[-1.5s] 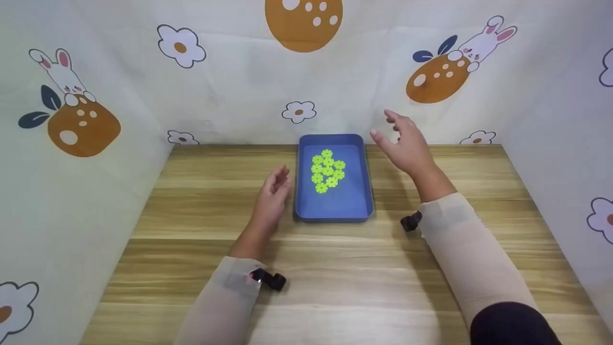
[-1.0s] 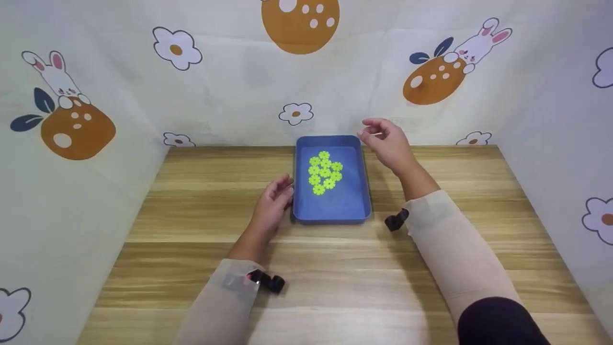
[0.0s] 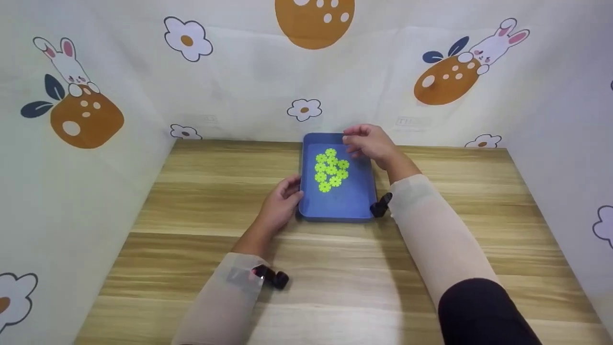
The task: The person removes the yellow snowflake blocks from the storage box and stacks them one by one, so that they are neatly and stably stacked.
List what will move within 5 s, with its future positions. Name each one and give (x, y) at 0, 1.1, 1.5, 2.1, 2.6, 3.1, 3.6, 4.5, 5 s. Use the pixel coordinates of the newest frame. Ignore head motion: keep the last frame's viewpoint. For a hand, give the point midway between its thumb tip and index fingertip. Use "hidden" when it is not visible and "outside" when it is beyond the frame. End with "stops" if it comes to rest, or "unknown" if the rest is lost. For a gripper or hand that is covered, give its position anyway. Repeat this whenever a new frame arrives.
yellow snowflake block: (343, 164) (343, 164) (343, 164) (343, 164) (342, 164) (344, 163) (344, 150) (373, 144) (388, 153)
right hand: (339, 140) (339, 155) (339, 162) (341, 166) (340, 166) (341, 163) (341, 148) (374, 139) (390, 148)

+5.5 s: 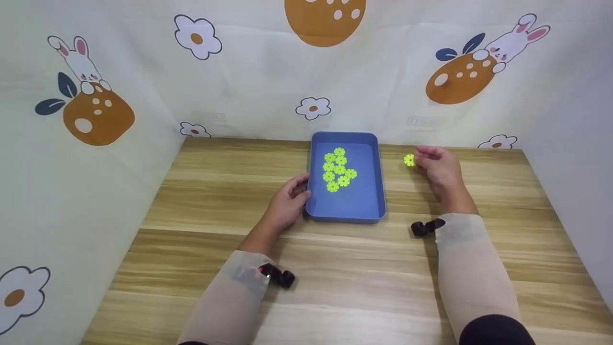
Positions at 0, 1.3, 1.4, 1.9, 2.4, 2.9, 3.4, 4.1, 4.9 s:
right hand: (411, 156) (413, 162) (414, 161) (405, 153) (382, 143) (356, 142) (345, 150) (345, 162) (347, 176)

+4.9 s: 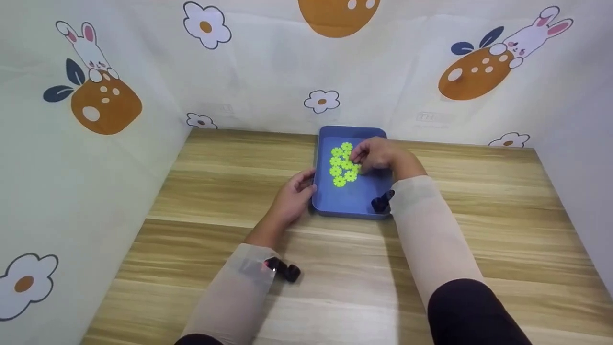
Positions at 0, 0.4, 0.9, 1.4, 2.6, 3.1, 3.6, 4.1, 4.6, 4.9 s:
yellow snowflake block: (356, 169) (357, 167) (356, 162) (356, 153) (401, 149) (418, 154) (419, 162) (418, 164) stops
right hand: (354, 171) (355, 170) (353, 165) (355, 154) (399, 147) (419, 151) (420, 159) stops

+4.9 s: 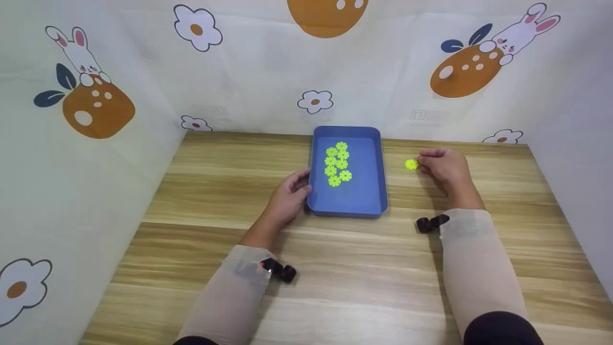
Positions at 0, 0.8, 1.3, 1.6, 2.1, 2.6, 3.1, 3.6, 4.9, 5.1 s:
yellow snowflake block: (342, 147) (342, 147) (342, 147) (342, 147) (342, 147) (342, 147) (340, 147) (341, 147) (350, 128) (359, 128)
right hand: (414, 158) (384, 140) (356, 133) (346, 134) (340, 139) (339, 146) (340, 147) (340, 148) (350, 127) (360, 126)

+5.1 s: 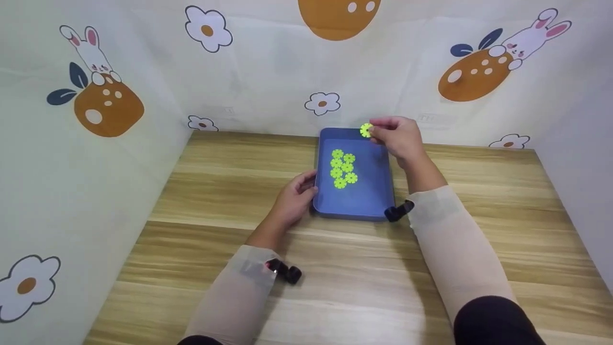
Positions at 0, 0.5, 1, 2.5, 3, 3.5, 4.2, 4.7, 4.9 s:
yellow snowflake block: (366, 130) (398, 136) (418, 143) (419, 165) stops
right hand: (367, 129) (397, 134) (418, 142) (420, 164) (420, 165) (422, 161) (393, 147) (361, 141) (353, 142)

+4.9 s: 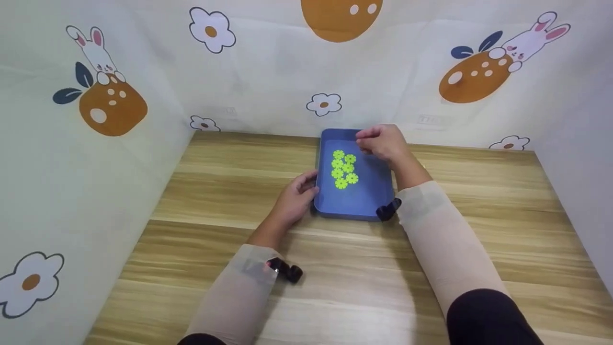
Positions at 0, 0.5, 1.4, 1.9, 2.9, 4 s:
yellow snowflake block: (350, 158) (350, 158) (349, 159) (349, 159) (349, 140) (394, 140)
right hand: (354, 143) (348, 148) (347, 159) (347, 160) (348, 141) (392, 140)

